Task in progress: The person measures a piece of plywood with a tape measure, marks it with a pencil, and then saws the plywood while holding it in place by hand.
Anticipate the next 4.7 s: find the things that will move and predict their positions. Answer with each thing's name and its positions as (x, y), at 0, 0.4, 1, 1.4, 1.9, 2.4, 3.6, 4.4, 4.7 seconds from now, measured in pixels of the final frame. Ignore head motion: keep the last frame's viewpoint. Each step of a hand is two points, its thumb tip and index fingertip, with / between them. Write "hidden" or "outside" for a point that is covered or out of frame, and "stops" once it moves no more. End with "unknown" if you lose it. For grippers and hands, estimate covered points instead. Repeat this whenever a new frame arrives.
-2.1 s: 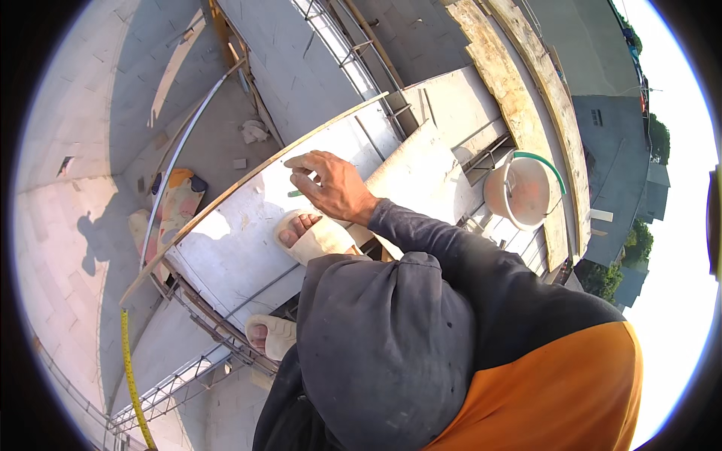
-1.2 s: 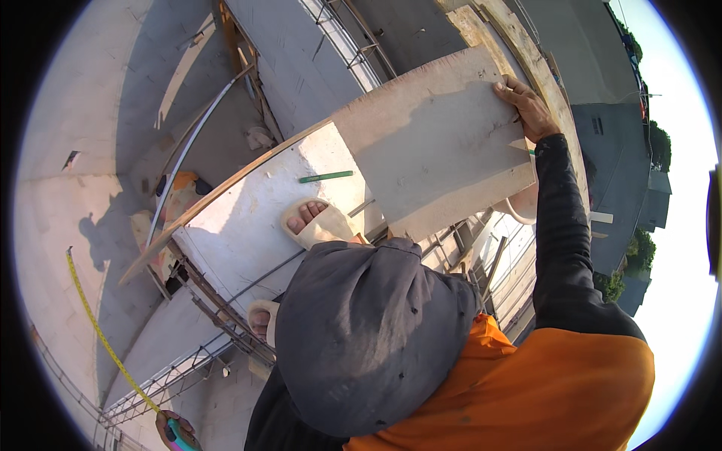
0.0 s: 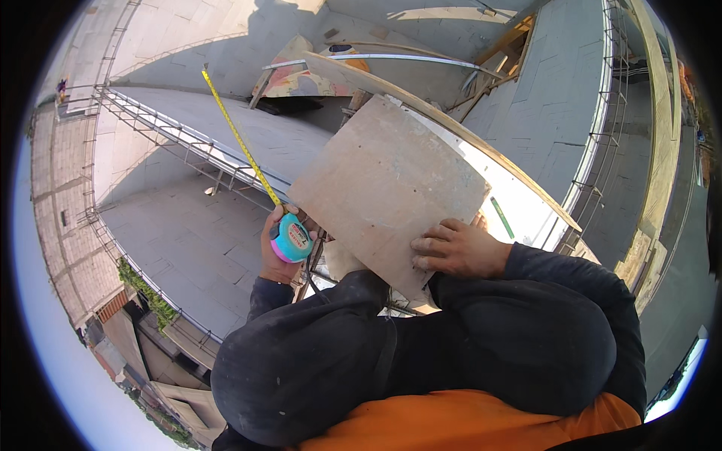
square plywood piece: (389, 189) (379, 183) (375, 191) (372, 158) (397, 115) (389, 134) (395, 134) (342, 147) (277, 164)
pink and turquoise tape measure: (291, 239) (290, 230) (282, 231) (262, 197) (265, 212) (279, 210) (257, 226) (250, 227) (244, 239)
left hand: (276, 209)/(292, 212) (275, 202)/(290, 204) (265, 205)/(282, 206) (243, 173)/(260, 171) (246, 186)/(261, 183) (261, 186)/(276, 187) (237, 207)/(247, 202) (228, 214)/(239, 207) (224, 223)/(234, 215)
right hand: (439, 267)/(418, 260) (459, 183)/(461, 162) (449, 179)/(458, 176) (456, 148)/(444, 140) (462, 142)/(455, 132) (433, 190)/(430, 188) (487, 173)/(460, 147) (414, 104)/(365, 109) (267, 105)/(245, 101)

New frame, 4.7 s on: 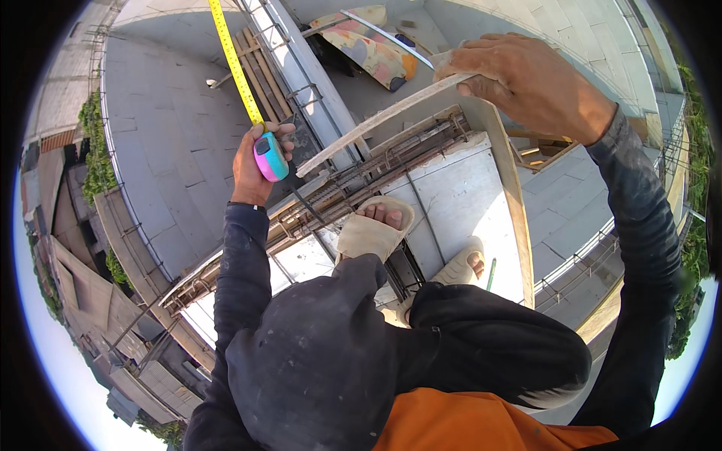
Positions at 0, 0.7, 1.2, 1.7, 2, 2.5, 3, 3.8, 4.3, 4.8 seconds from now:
square plywood piece: (389, 118) (387, 107) (384, 118) (348, 120) (370, 114) (394, 126) (404, 136) (422, 126) (421, 124) (427, 127)
pink and turquoise tape measure: (270, 157) (312, 173) (310, 178) (298, 174) (306, 172) (330, 171) (335, 174) (317, 174) (303, 187) (307, 174)
left hand: (260, 126)/(275, 126) (303, 133)/(320, 135) (305, 138)/(319, 142) (295, 135)/(313, 138) (301, 136)/(316, 136) (323, 138)/(337, 144) (331, 138)/(347, 152) (316, 141)/(326, 151) (309, 152)/(315, 173) (312, 138)/(320, 155)
right hand: (473, 82)/(452, 55) (449, 79)/(436, 69) (431, 104)/(417, 91) (419, 99)/(416, 99) (430, 99)/(419, 96) (444, 105)/(434, 93) (453, 118)/(443, 108) (466, 125)/(449, 115) (470, 130)/(450, 117) (468, 132)/(450, 119)

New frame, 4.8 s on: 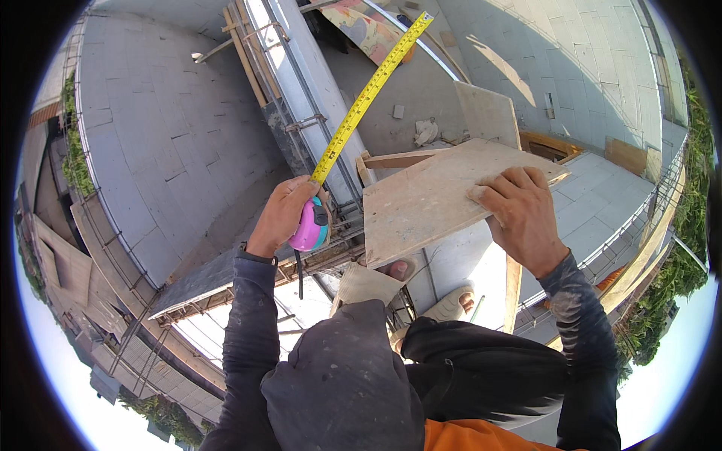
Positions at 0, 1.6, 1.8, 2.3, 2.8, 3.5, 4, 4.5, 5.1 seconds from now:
square plywood piece: (451, 194) (435, 253) (424, 243) (447, 246) (464, 210) (460, 217) stops
pink and turquoise tape measure: (310, 224) (355, 276) (352, 276) (344, 257) (342, 272) (330, 271) (351, 264) (368, 247) (370, 248)
left hand: (315, 183)/(324, 201) (356, 243)/(365, 254) (352, 241)/(363, 250) (341, 215)/(355, 222) (357, 245)/(357, 252) (350, 246)/(345, 256) (370, 234)/(369, 228) (382, 216)/(381, 207) (384, 214)/(382, 203)
right hand: (494, 207)/(479, 193) (461, 288)/(480, 260) (476, 261)/(495, 241) (511, 274)/(506, 271) (477, 268)/(469, 268) (543, 181)/(532, 178) (508, 169)/(501, 172) (488, 175)/(487, 175) (479, 177)/(479, 177)

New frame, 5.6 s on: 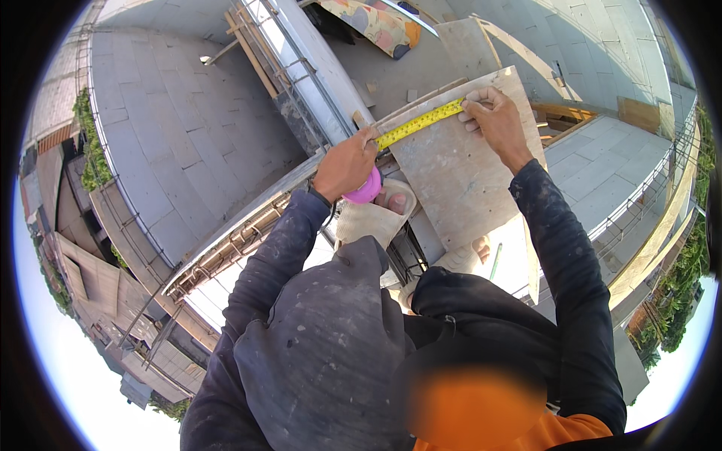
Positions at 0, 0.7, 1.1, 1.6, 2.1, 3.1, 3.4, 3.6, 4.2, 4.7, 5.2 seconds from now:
pink and turquoise tape measure: (364, 185) (364, 184) (361, 183) (337, 173) (322, 157) (355, 181) (360, 183) stops
green carpenter pencil: (495, 262) (495, 262) (495, 262) (495, 262) (495, 262) (609, 123) (510, 86) (495, 86) (486, 88) (481, 91) (487, 96)
left hand: (370, 146)/(370, 135) (369, 142)/(372, 136) (369, 142)/(369, 135) (352, 133)/(356, 136) (346, 124)/(347, 125) (364, 140)/(365, 134) (366, 143)/(367, 135) (365, 148)/(365, 142) (368, 149)/(368, 141) (371, 143)/(369, 137) (371, 142)/(367, 135)
right hand: (467, 104)/(468, 104) (465, 103)/(463, 100) (462, 101)/(459, 100) (653, 245)/(645, 236) (492, 300)/(493, 297) (573, 121)/(575, 119) (483, 88)/(490, 92) (475, 90)/(483, 93) (470, 89)/(476, 87) (469, 95)/(471, 88) (472, 96)/(475, 91)

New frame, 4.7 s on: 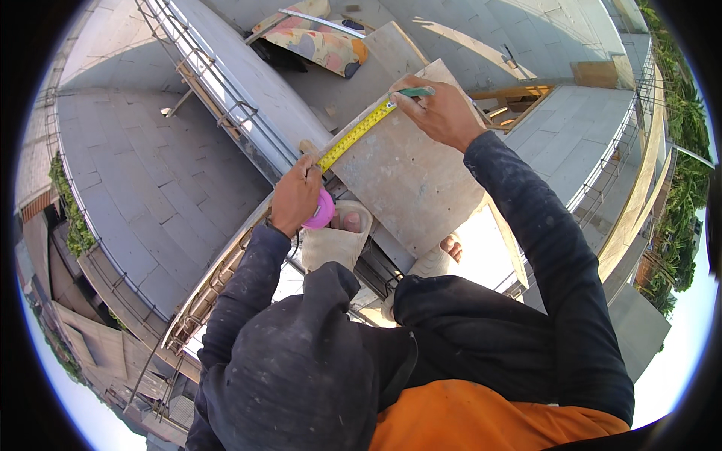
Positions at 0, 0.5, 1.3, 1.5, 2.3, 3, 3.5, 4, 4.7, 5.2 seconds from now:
green carpenter pencil: (413, 92) (420, 95) (423, 97) (423, 84) (477, 103) (430, 117) (431, 118) (445, 108) (500, 92) (424, 116)
left hand: (318, 169)/(316, 163) (317, 168)/(315, 162) (315, 166)/(314, 159) (315, 168)/(315, 161) (302, 161)/(311, 158) (305, 161)/(312, 151) (325, 177)/(337, 159) (327, 183)/(341, 159) (323, 183)/(336, 162) (324, 187)/(331, 172)
right hand: (398, 100)/(401, 92) (402, 99)/(406, 94) (403, 100)/(407, 93) (403, 95)/(407, 90) (455, 99)/(457, 98) (410, 114)/(415, 108) (409, 117)/(417, 116) (422, 105)/(428, 99) (483, 78)/(475, 83) (410, 116)/(412, 107)

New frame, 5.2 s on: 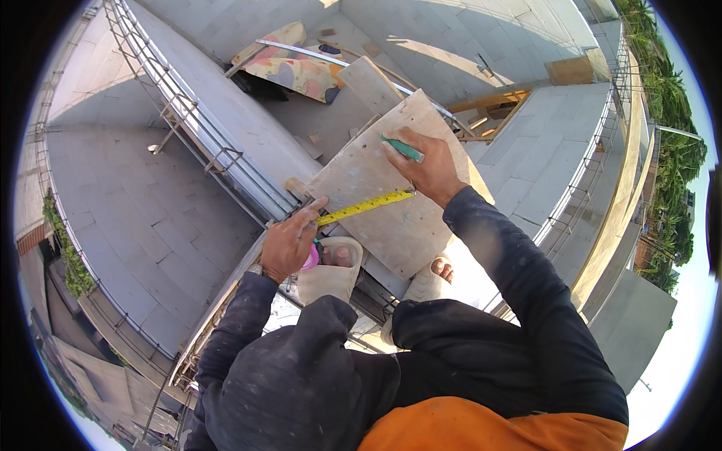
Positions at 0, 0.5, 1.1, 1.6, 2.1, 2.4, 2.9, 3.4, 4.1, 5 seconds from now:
square plywood piece: (400, 185) (400, 185) (400, 185) (400, 185) (400, 185) (379, 178) (410, 30) (245, 34) (406, 100) (394, 164)
pink and turquoise tape measure: (309, 255) (308, 254) (314, 262) (348, 235) (485, 283) (472, 291) stops
green carpenter pencil: (403, 148) (414, 142) (499, 147) (451, 260) (490, 286) (476, 297) hidden hidden (464, 301) (464, 301)
left hand: (313, 226)/(319, 211) (313, 227)/(317, 215) (304, 228)/(310, 225) (367, 166)/(361, 171) (451, 255)/(441, 222) (366, 125)/(353, 106) unknown
right hand: (388, 150)/(390, 141) (399, 141)/(405, 136) (479, 154)/(480, 163) (431, 266)/(418, 272) (472, 283)/(460, 278) (461, 291)/(457, 291) (468, 291)/(477, 293) (466, 293)/(477, 295) (445, 299)/(455, 303) (401, 359)/(388, 370)

